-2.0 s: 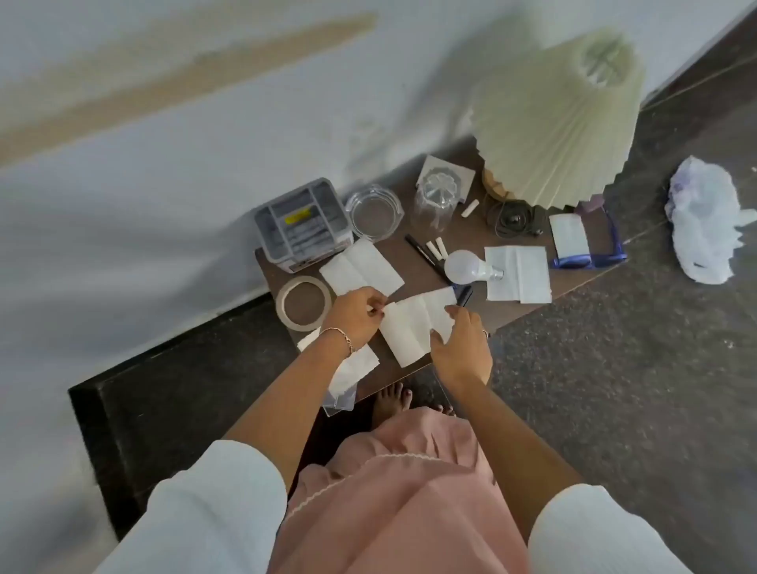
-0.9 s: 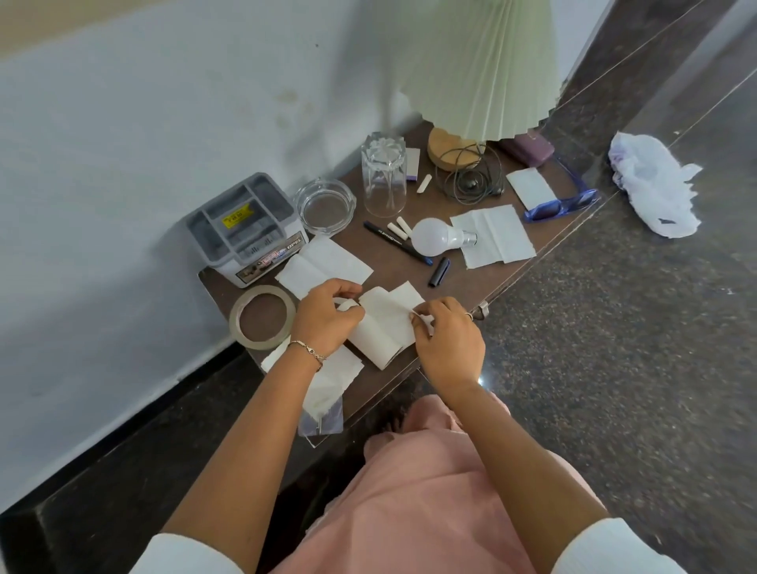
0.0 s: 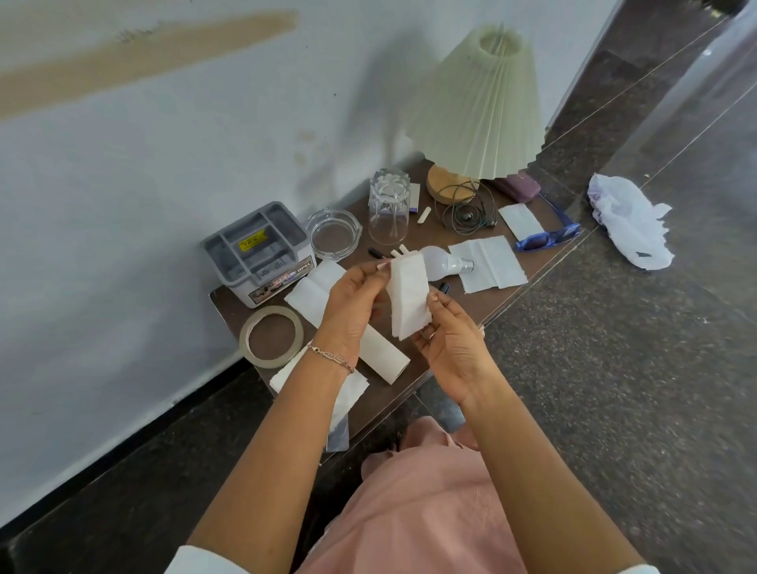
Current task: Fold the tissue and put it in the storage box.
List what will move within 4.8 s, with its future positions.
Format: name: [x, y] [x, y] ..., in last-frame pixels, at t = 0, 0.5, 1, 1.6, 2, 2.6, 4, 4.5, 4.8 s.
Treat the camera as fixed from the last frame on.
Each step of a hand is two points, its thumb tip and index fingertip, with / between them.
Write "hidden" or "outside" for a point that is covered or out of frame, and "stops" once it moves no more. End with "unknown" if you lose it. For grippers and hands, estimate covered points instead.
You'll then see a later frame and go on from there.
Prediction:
white paper tissue: [408, 295] [403, 299] [364, 281] [324, 278] [247, 240] [230, 208] [241, 223] stops
left hand: [388, 268]/[392, 264] [382, 270]/[370, 268] [356, 264]/[353, 256] [310, 251]/[300, 245] [229, 228]/[220, 220] [201, 193]/[200, 185] [302, 294]/[302, 280] [309, 315]/[303, 287] [306, 301]/[298, 285]
right hand: [426, 298]/[419, 291] [431, 286]/[400, 288] [395, 290]/[429, 262] [337, 269]/[329, 269] [272, 239]/[270, 233] [259, 208]/[253, 203] [326, 290]/[343, 273] [319, 309]/[330, 297] [332, 289]/[336, 288]

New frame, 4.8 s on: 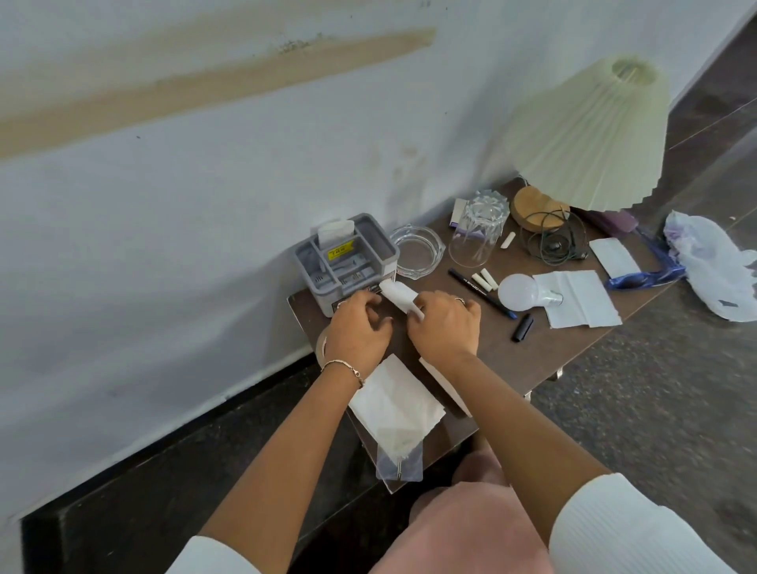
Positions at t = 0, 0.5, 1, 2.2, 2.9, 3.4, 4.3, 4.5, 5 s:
white paper tissue: [401, 297] [426, 287] [398, 282] [332, 209] [328, 214] [331, 209] [334, 219] [336, 223] [334, 228]
left hand: [389, 318]/[382, 300] [419, 283]/[430, 284] [396, 272]/[391, 271] [326, 241]/[324, 228] [313, 215]/[309, 207] [320, 220]/[319, 216] [315, 219]/[315, 215] [320, 228]/[323, 221] [347, 255]/[334, 241]
right hand: [415, 308]/[417, 307] [439, 293]/[421, 289] [389, 269]/[409, 255] [356, 220]/[353, 212] [357, 228]/[353, 219] [352, 226]/[349, 215] [346, 232]/[350, 221] [350, 222]/[349, 216] [388, 269]/[385, 244]

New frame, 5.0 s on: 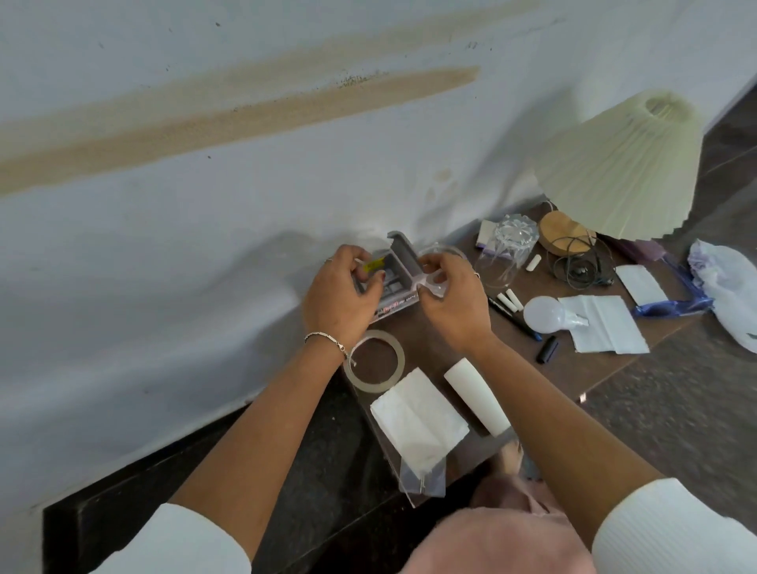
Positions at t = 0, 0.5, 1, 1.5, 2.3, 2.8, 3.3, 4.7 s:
cream paper tissue: [419, 421] [419, 421] [403, 420] [404, 417] [402, 315] [391, 306] [371, 255] [369, 260]
left hand: [382, 272]/[370, 259] [364, 366]/[346, 362] [381, 408]/[367, 410] [393, 387]/[388, 390] [394, 289]/[391, 288] [385, 278]/[405, 283] [371, 247]/[378, 244] [367, 274]/[367, 245]
right hand: [420, 288]/[418, 263] [406, 411]/[416, 392] [400, 418]/[411, 394] [412, 406]/[412, 401] [420, 302]/[426, 296] [395, 302]/[395, 287] [391, 279]/[399, 250] [390, 263]/[385, 253]

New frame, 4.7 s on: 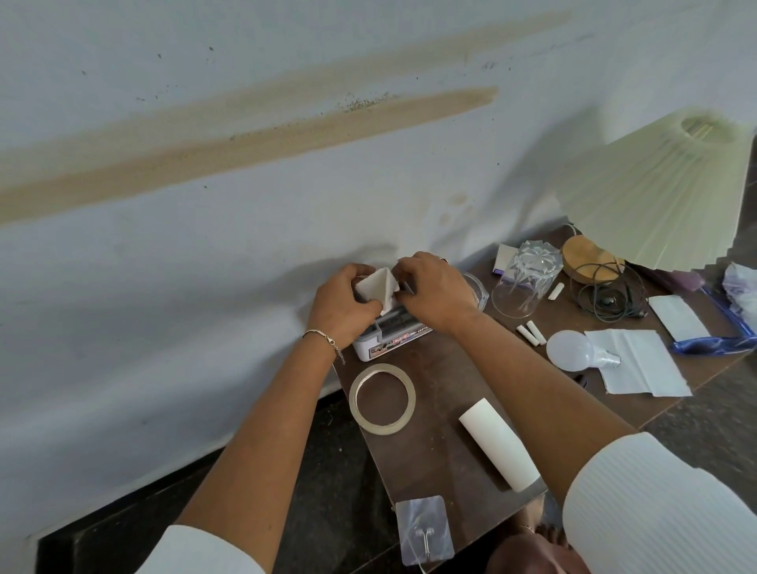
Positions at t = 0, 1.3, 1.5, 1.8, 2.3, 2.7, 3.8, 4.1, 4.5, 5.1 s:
white paper tissue: [639, 361] [639, 361] [639, 361] [639, 361] [637, 361] [637, 357] [610, 306] [532, 303] [439, 294] [399, 300]
white light bulb: [577, 352] [577, 352] [577, 352] [577, 352] [600, 353] [595, 355] [580, 353] stops
left hand: [375, 303]/[376, 272] [469, 293]/[476, 273] [561, 322]/[569, 305] [612, 349]/[623, 333] [615, 361]/[614, 336] [611, 363]/[603, 342] [592, 270]/[604, 291] [526, 305]/[523, 294] [429, 318]/[426, 297] [380, 318]/[382, 284]
right hand: [399, 291]/[394, 280] [502, 308]/[506, 268] [594, 337]/[603, 303] [669, 378]/[677, 359] [655, 379]/[684, 378] [667, 377]/[674, 379] [645, 338]/[626, 295] [560, 331]/[562, 286] [451, 308]/[452, 295] [417, 294]/[406, 285]

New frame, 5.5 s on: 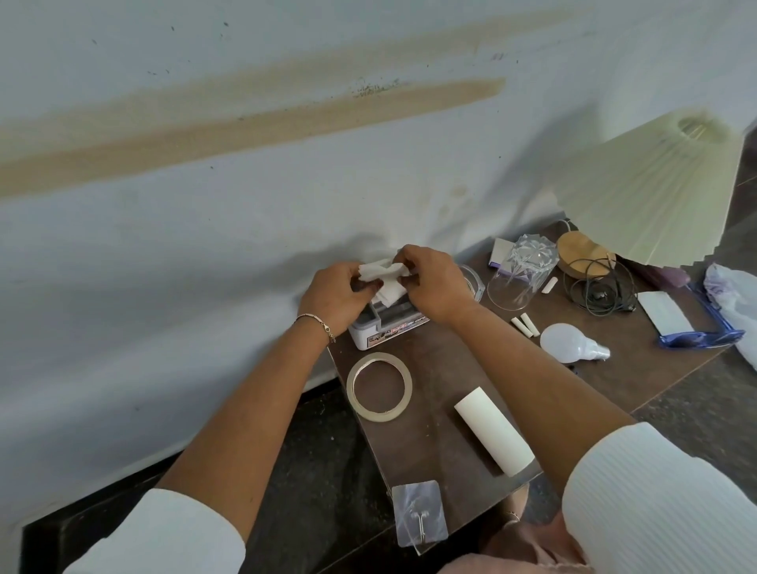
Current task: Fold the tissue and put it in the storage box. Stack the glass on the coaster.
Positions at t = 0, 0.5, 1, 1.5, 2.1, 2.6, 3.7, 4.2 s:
white paper roll: [494, 431] [494, 431] [494, 431] [494, 431] [494, 431] [494, 431] [477, 370] [480, 379]
left hand: [379, 283]/[376, 273] [377, 273]/[375, 271] [377, 276]/[370, 265] [384, 274]/[379, 269] [444, 291]/[447, 275] [482, 400]/[472, 377] [467, 359]/[460, 341] [516, 346]/[512, 314]
right hand: [406, 279]/[395, 268] [402, 277]/[398, 269] [408, 279]/[403, 264] [410, 277]/[405, 268] [478, 302]/[468, 289] [486, 414]/[502, 379] [474, 379]/[486, 353] [549, 357]/[593, 322]

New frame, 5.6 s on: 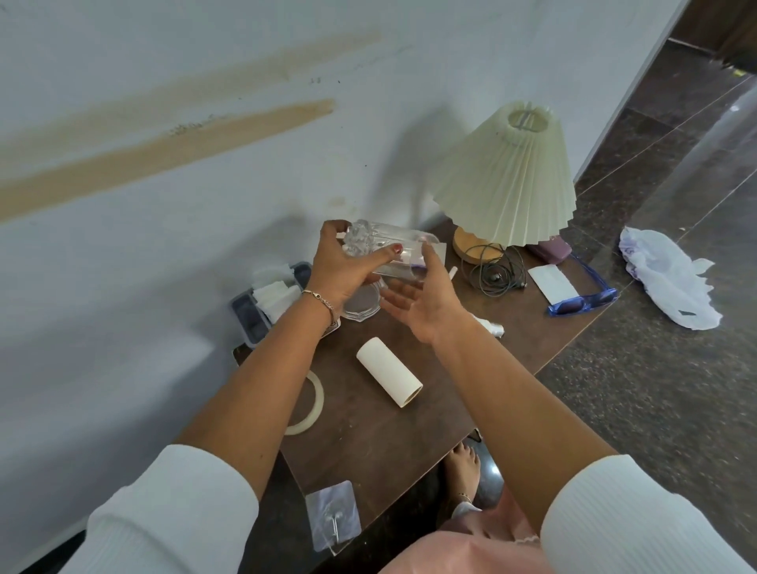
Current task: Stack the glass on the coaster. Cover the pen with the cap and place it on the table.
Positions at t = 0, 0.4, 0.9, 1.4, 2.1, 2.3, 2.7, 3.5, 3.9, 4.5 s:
clear drinking glass: [390, 250] [380, 239] [361, 255] [365, 262] stops
roll of tape: [293, 402] [293, 402] [293, 402] [293, 402] [293, 402] [293, 402] [293, 402] [297, 397] [311, 392] [323, 387]
left hand: [400, 247]/[355, 223] [382, 276]/[363, 238] [362, 289]/[349, 229] [366, 289]/[362, 232] [364, 282]/[351, 209] [339, 270]/[328, 241] [288, 364]/[269, 380] [278, 398]/[266, 395] [294, 388]/[281, 385] [302, 386]/[297, 381]
right hand: [417, 242]/[396, 263] [374, 226]/[399, 228] [346, 273]/[367, 239] [356, 283]/[370, 240] [360, 271]/[397, 229] [357, 282]/[384, 241] [320, 361]/[330, 331] [321, 401]/[328, 378] [340, 394]/[341, 370] [353, 399]/[348, 369]

